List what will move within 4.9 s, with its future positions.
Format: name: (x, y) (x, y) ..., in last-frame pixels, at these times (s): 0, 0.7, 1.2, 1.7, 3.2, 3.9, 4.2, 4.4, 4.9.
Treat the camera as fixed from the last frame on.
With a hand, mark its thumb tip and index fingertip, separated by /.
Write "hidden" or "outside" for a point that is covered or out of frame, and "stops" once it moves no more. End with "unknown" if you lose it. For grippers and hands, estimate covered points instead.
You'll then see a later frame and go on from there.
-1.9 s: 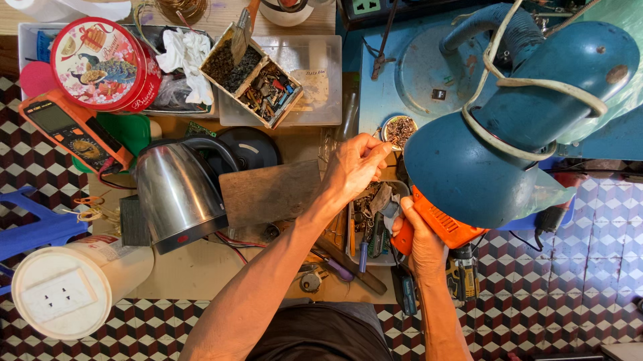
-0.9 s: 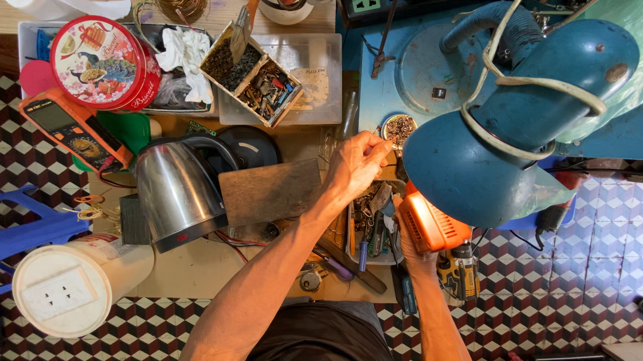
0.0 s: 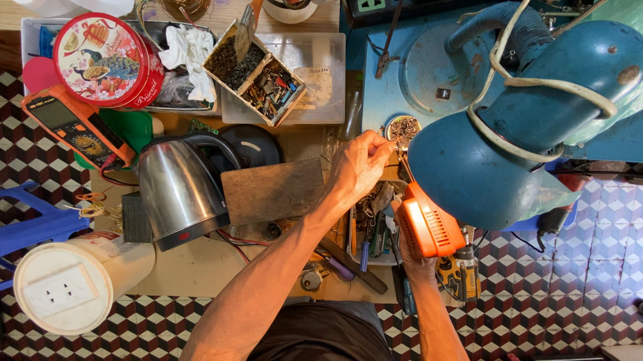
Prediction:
orange soldering gun: (428, 223) (431, 223) (431, 223) (432, 222) (438, 223) (448, 238) (444, 230) stops
small metal contact piece: (398, 145) (399, 147) (399, 147) (396, 147) (397, 147) (381, 149) stops
left hand: (390, 146)/(386, 147) (392, 148)/(388, 149) (390, 147)/(386, 148) (393, 157)/(385, 144) (391, 146)/(390, 145) (369, 151)/(373, 149) (365, 148)/(370, 148) (368, 147)/(371, 147) (371, 146)/(375, 145)
right hand: (395, 215)/(405, 202) (396, 214)/(401, 208) (396, 216)/(402, 208) (393, 211)/(396, 210) (401, 202)/(402, 202) (408, 220)/(408, 220) (403, 211)/(405, 208) (401, 207)/(403, 204) (398, 211)/(401, 206)

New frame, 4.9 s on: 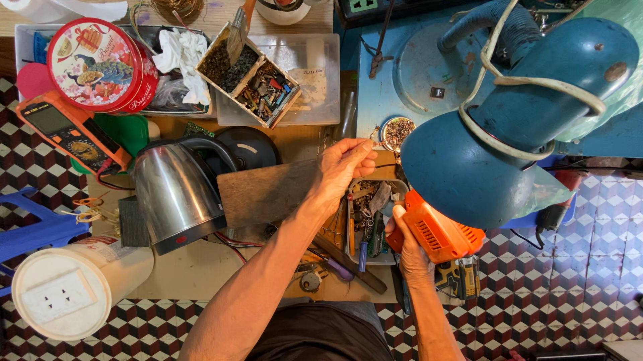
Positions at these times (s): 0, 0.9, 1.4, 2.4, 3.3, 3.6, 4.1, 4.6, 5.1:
orange soldering gun: (438, 229) (438, 240) (440, 242) (445, 246) (437, 250) (447, 262) (386, 265) (425, 266) (433, 252)
small metal contact piece: (380, 147) (387, 164) (387, 164) (387, 164) (386, 164) (379, 159) (327, 199) (333, 220) (344, 237)
left hand: (368, 146)/(372, 145) (373, 160)/(378, 160) (373, 163)/(378, 164) (373, 165)/(379, 167) (371, 163)/(378, 164) (363, 161)/(370, 162) (313, 201)/(321, 199) (319, 220)/(324, 219) (330, 236)/(336, 235)
right hand: (396, 210)/(399, 205) (394, 223)/(398, 217) (396, 227)/(401, 219) (400, 232)/(404, 221) (391, 233)/(395, 226) (411, 251)/(419, 240) (407, 283)/(414, 262) (416, 282)/(446, 281) (427, 273)/(451, 272)

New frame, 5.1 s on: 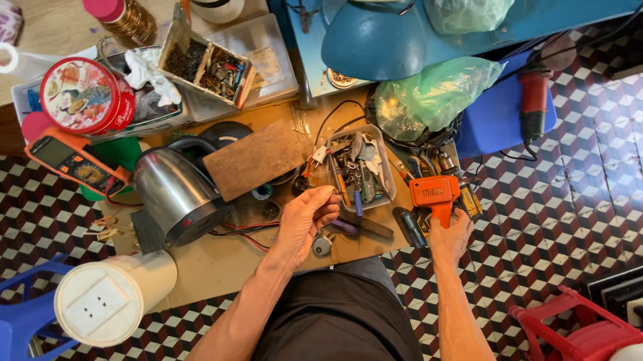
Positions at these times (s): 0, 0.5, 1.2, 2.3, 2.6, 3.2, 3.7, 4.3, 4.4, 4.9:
small metal contact piece: (338, 190) (338, 190) (341, 196) (339, 194) (340, 195) (340, 195) (339, 194) (338, 194) (331, 193) (283, 172)
left hand: (323, 191)/(330, 192) (324, 192)/(332, 195) (328, 195)/(333, 200) (331, 193)/(331, 199) (331, 193)/(331, 199) (328, 195)/(334, 195) (327, 195)/(334, 198) (325, 194)/(331, 198) (317, 192)/(324, 195) (271, 173)/(277, 174)
right hand: (435, 215)/(458, 207) (400, 209)/(405, 197) (380, 211)/(380, 202) (379, 216)/(380, 206) (377, 215)/(376, 207) (378, 217)/(376, 209) (379, 217)/(377, 209) (380, 216)/(378, 210) (377, 208)/(378, 202) (363, 195)/(371, 193)

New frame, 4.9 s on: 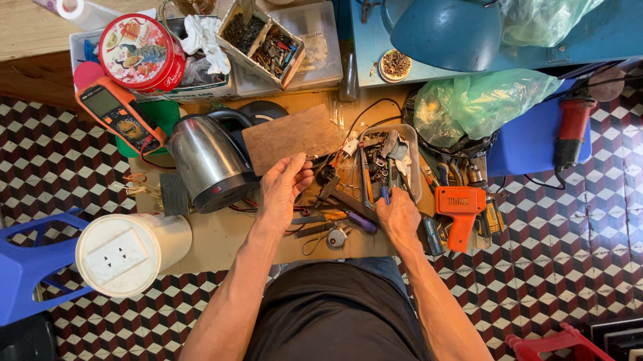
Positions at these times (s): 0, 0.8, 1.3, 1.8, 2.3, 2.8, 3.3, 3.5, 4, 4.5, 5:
small metal contact piece: (310, 157) (314, 148) (326, 151) (311, 162) (319, 169) (326, 136) (325, 141) (324, 142) (324, 142) (324, 142) (331, 140)
thin metal file: hidden hidden hidden hidden (326, 238) (362, 167) (341, 151) (340, 151) (340, 151) (340, 151) (345, 152)
left hand: (299, 157)/(304, 159) (301, 146)/(304, 147) (313, 149)/(317, 151) (297, 160)/(301, 163) (305, 169)/(310, 169) (319, 127)/(321, 131) (317, 135)/(317, 137) (316, 137)/(317, 139) (316, 136)/(317, 138) (316, 137)/(318, 140) (323, 140)/(324, 143)
right hand: (381, 195)/(389, 195) (394, 202)/(397, 196) (381, 192)/(383, 182) (315, 246)/(316, 257) (316, 238)/(317, 253) (365, 183)/(360, 170) (351, 161)/(349, 156) (348, 156)/(346, 153) (349, 157)/(349, 154) (348, 156)/(346, 155) (350, 161)/(353, 166)

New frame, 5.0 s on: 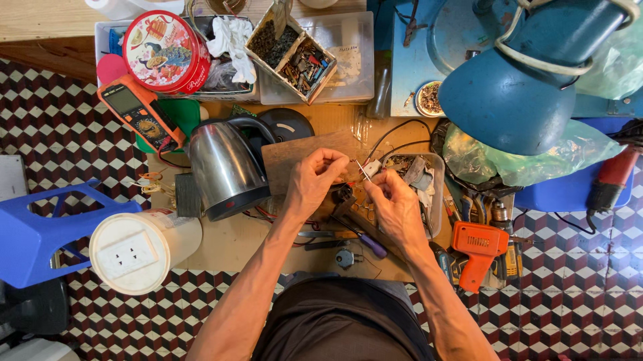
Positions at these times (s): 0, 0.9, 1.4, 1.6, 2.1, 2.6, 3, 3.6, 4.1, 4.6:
small metal contact piece: (352, 160) (373, 174) (352, 166) (345, 163) (345, 164) (344, 166) (345, 165) (347, 166) stops
thin metal file: (365, 173) (380, 191) (373, 183) (371, 179) (351, 178) (351, 179) (351, 179) (367, 178) (355, 177) (353, 179)
left hand: (343, 160)/(344, 162) (363, 176)/(366, 171) (341, 166)/(344, 164) (339, 165)/(339, 163) (337, 171)/(336, 168) (341, 174)/(337, 164) (342, 171)/(337, 169) stops
right hand: (368, 184)/(371, 189) (386, 203)/(376, 206) (380, 192)/(385, 193) (373, 188)/(372, 185) (356, 188)/(355, 189) (355, 187)/(354, 192) (355, 185)/(359, 188) (373, 179)/(370, 186) (361, 184)/(363, 200) (354, 182)/(358, 194)

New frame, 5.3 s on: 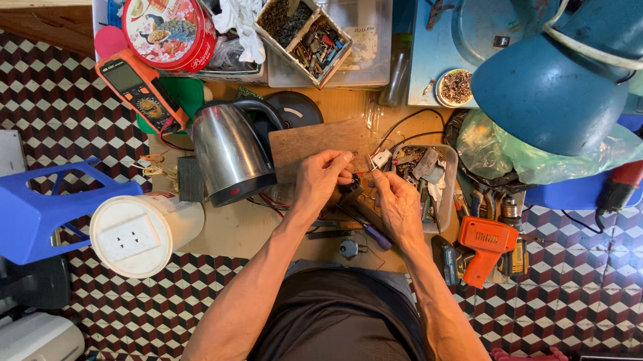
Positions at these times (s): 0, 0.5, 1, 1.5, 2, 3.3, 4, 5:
small metal contact piece: (355, 154) (347, 173) (348, 172) (351, 172) (353, 177) (382, 206) (390, 223) (387, 233)
thin metal file: (372, 166) (356, 182) (355, 183) (357, 180) (360, 192) (383, 206) stops
left hand: (348, 155)/(352, 158) (336, 180)/(341, 180) (338, 179)/(344, 180) (340, 179)/(345, 180) (339, 180)/(344, 181) (373, 205)/(381, 204) (377, 218)/(385, 222) (372, 229)/(388, 224)
right hand: (377, 172)/(372, 190) (362, 186)/(361, 205) (362, 188)/(365, 198) (364, 184)/(373, 199) (372, 201)/(377, 212) (386, 217)/(386, 207) (401, 226)/(397, 226) (388, 249)/(392, 240)

